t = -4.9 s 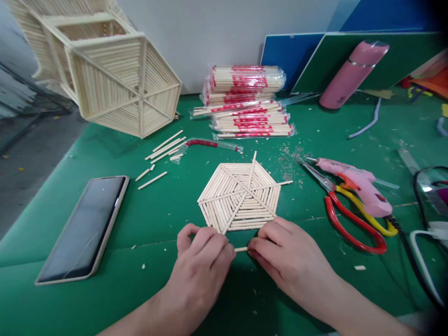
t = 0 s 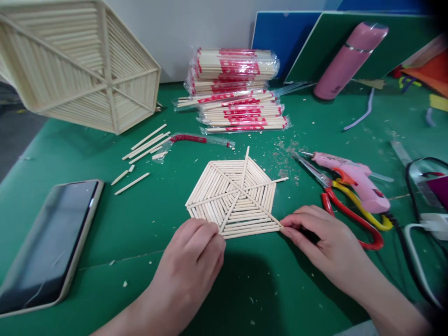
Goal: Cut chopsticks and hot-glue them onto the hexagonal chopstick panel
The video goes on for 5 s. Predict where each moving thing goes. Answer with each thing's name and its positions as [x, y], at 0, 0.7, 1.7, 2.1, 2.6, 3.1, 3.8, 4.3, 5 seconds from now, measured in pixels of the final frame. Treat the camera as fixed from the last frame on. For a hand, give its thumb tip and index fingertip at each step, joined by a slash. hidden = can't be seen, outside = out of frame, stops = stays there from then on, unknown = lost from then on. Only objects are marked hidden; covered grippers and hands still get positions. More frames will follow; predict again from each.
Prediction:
left hand: [223, 245]/[229, 243] [218, 246]/[225, 247] [216, 249]/[223, 239] [212, 248]/[222, 242] [215, 250]/[225, 240] [213, 247]/[223, 238] [215, 244]/[223, 240] stops

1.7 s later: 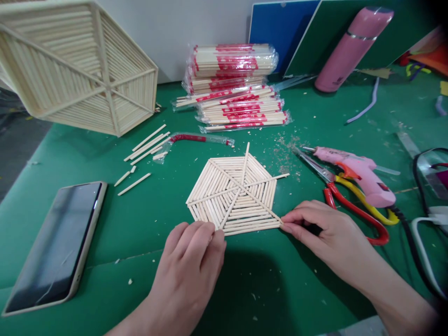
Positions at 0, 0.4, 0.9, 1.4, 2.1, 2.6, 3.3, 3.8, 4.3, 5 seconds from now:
left hand: [218, 246]/[225, 236] [214, 245]/[224, 240] [217, 247]/[227, 238] [215, 244]/[225, 235] [216, 242]/[225, 237] [214, 239]/[225, 236] [214, 240]/[225, 243] [219, 235]/[227, 238] [217, 236]/[227, 244] [221, 243]/[225, 228]
right hand: [287, 224]/[284, 229] [285, 225]/[284, 230] [285, 226]/[284, 231] [284, 223]/[286, 232] [286, 223]/[285, 231] [288, 223]/[284, 229] [289, 224]/[286, 229] [287, 225]/[284, 229] [287, 226]/[283, 231] [284, 231]/[285, 212]

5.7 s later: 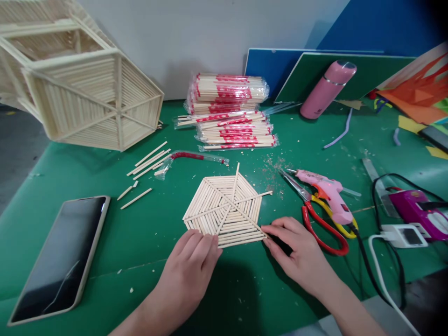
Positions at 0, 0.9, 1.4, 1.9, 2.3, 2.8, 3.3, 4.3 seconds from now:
left hand: [219, 250]/[220, 240] [221, 248]/[222, 243] [218, 250]/[221, 248] [219, 244]/[222, 230] [241, 261]/[240, 190] [243, 247]/[243, 197] unknown

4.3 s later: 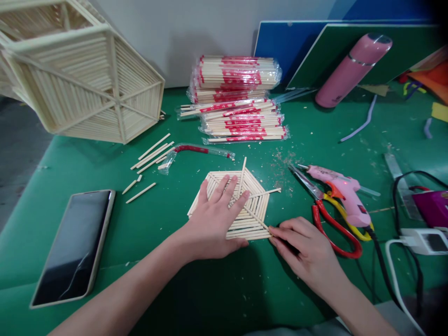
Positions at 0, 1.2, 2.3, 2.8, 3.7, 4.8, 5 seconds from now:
left hand: [246, 242]/[249, 195] [247, 242]/[250, 195] [246, 247]/[249, 193] [222, 250]/[233, 218] [211, 245]/[232, 223] [214, 250]/[227, 244] [217, 248]/[228, 243]

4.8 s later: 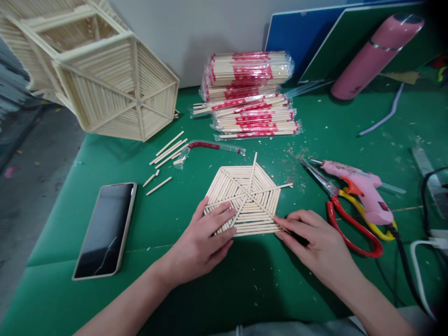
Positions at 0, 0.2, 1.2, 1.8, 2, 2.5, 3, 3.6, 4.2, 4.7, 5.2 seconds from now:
left hand: [226, 240]/[238, 234] [228, 238]/[239, 234] [231, 240]/[240, 230] [231, 240]/[241, 224] [231, 240]/[238, 222] [229, 245]/[239, 226] [230, 242]/[238, 230] [231, 242]/[239, 233] [229, 245]/[239, 231] [226, 253]/[238, 236] [228, 253]/[238, 234]

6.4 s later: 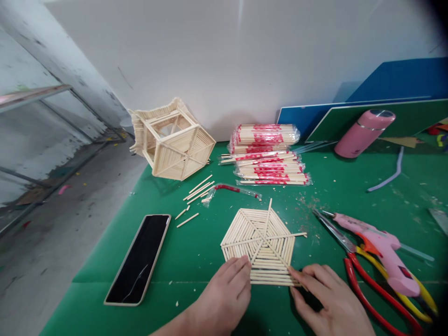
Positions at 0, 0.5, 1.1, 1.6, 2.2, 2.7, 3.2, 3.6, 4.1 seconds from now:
short cut wooden chopstick piece: [271, 283] [270, 283] [272, 282] [269, 282] [273, 281] [273, 281] [272, 282] [274, 281] [283, 281]
left hand: [248, 296]/[256, 281] [248, 285]/[254, 278] [250, 292]/[257, 279] [231, 285]/[238, 278] [248, 284]/[253, 280] [248, 287]/[253, 278] [245, 287]/[250, 274] [255, 288]/[260, 285] [274, 285]/[273, 289]
right hand: [297, 288]/[289, 273] [297, 289]/[289, 274] [298, 287]/[290, 270] [298, 287]/[291, 269] [298, 285]/[291, 268] [304, 288]/[299, 278] [302, 288]/[301, 279] [303, 288]/[305, 277] [363, 286]/[363, 271]

